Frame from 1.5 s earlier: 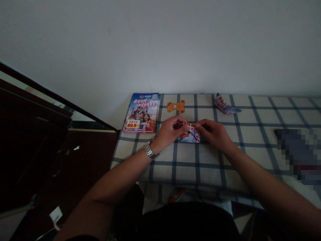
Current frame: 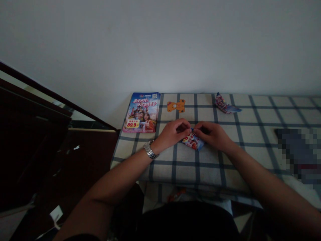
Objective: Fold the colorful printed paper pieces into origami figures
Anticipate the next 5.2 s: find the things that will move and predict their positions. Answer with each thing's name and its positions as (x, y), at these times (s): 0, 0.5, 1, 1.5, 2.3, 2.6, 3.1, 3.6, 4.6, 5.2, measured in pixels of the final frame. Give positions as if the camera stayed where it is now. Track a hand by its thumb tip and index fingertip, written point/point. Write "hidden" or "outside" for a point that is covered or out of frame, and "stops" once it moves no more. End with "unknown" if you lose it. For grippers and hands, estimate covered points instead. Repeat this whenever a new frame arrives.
folded colorful printed paper: (193, 139) (192, 133) (193, 133) (192, 131) (192, 130) (192, 129) (192, 129) (191, 130) (192, 129) (195, 131)
left hand: (194, 131)/(190, 130) (190, 127)/(186, 126) (191, 128)/(192, 126) (188, 126)/(189, 124) (188, 125)/(188, 122) (187, 124)/(188, 121) (187, 125)/(188, 121) (188, 125)/(188, 122) (188, 124)/(188, 121) (190, 127)/(190, 123)
right hand: (194, 131)/(194, 134) (195, 126)/(195, 128) (195, 127)/(195, 127) (197, 124)/(197, 125) (202, 120)/(200, 123) (202, 121)/(200, 123) (201, 122)/(201, 123) (200, 123)/(199, 124) (202, 121)/(199, 124) (196, 126)/(198, 126)

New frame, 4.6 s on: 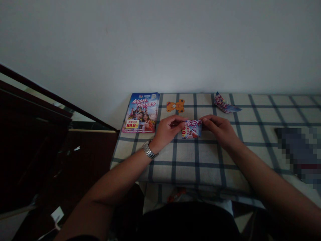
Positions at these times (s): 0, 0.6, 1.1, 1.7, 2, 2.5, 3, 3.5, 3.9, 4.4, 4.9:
left hand: (187, 124)/(187, 121) (190, 127)/(189, 123) (190, 127)/(190, 122) (189, 127)/(189, 122) (189, 127)/(190, 123) (189, 127)/(189, 124) (189, 127)/(190, 123) (187, 122)/(184, 119) (189, 125)/(189, 122) (193, 130)/(195, 118) (191, 130)/(195, 119)
right hand: (202, 120)/(199, 123) (196, 126)/(197, 125) (193, 128)/(196, 130) (193, 131)/(195, 131) (193, 130)/(197, 131) (194, 128)/(196, 129) (197, 125)/(196, 127) (197, 125)/(194, 127) (193, 129)/(191, 129) (194, 127)/(196, 129) (192, 132)/(192, 131)

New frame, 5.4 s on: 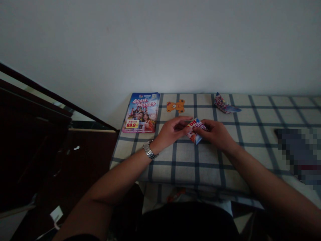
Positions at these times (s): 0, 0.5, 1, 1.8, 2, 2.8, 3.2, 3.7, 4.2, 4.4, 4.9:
folded colorful printed paper: (195, 130) (196, 129) (198, 128) (191, 130) (190, 130) (190, 129) (190, 129) (191, 129) (193, 121) stops
left hand: (192, 130)/(193, 119) (190, 128)/(189, 121) (189, 128)/(190, 121) (187, 124)/(187, 120) (188, 124)/(187, 120) (187, 124)/(187, 120) (186, 123)/(186, 119) (187, 124)/(185, 119) (186, 122)/(183, 115) (186, 122)/(183, 118) (187, 127)/(185, 125)
right hand: (194, 129)/(195, 131) (196, 128)/(196, 129) (196, 127)/(197, 128) (196, 128)/(195, 130) (197, 127)/(197, 131) (199, 124)/(197, 127) (199, 123)/(197, 127) (198, 126)/(196, 125) (196, 131)/(196, 120) (194, 133)/(195, 128) (197, 126)/(199, 126)

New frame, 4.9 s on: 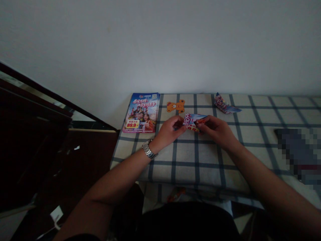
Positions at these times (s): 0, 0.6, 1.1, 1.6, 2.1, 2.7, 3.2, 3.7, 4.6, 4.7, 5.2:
folded colorful printed paper: (194, 121) (193, 122) (190, 124) (188, 126) stops
left hand: (187, 127)/(185, 125) (187, 127)/(184, 125) (185, 125)/(188, 123) (184, 131)/(190, 123) (187, 137)/(192, 129) (188, 137)/(192, 130) (188, 135)/(189, 132) (187, 135)/(188, 132) (187, 132)/(187, 129) (187, 131)/(186, 128) (187, 128)/(186, 126)
right hand: (197, 126)/(199, 126) (196, 130)/(198, 127) (200, 128)/(197, 127) (198, 130)/(193, 127) (197, 131)/(193, 129) (195, 135)/(192, 133) (194, 135)/(192, 132) (196, 134)/(192, 132) (197, 132)/(194, 132) (197, 131)/(194, 131) (196, 129)/(192, 128)

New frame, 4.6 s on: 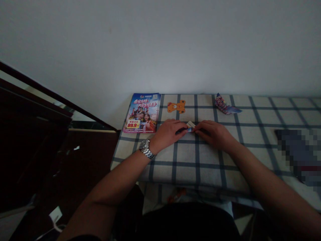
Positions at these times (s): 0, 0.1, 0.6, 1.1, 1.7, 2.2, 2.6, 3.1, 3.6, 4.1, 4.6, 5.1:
left hand: (188, 132)/(187, 129) (187, 131)/(187, 129) (187, 128)/(186, 127) (188, 129)/(189, 127) (190, 131)/(190, 130) (190, 132)/(190, 126) (189, 132)/(190, 127) (190, 130)/(192, 125) (190, 129)/(192, 127) (191, 129)/(192, 127) (191, 131)/(193, 129) (189, 125)/(188, 123)
right hand: (197, 133)/(194, 133) (197, 132)/(194, 131) (196, 129)/(193, 128) (194, 129)/(192, 127) (193, 129)/(190, 121) (193, 130)/(192, 125) (193, 131)/(193, 125) (193, 133)/(196, 125) (195, 129)/(195, 126) (195, 129)/(195, 127) (193, 130)/(193, 130) (197, 126)/(198, 126)

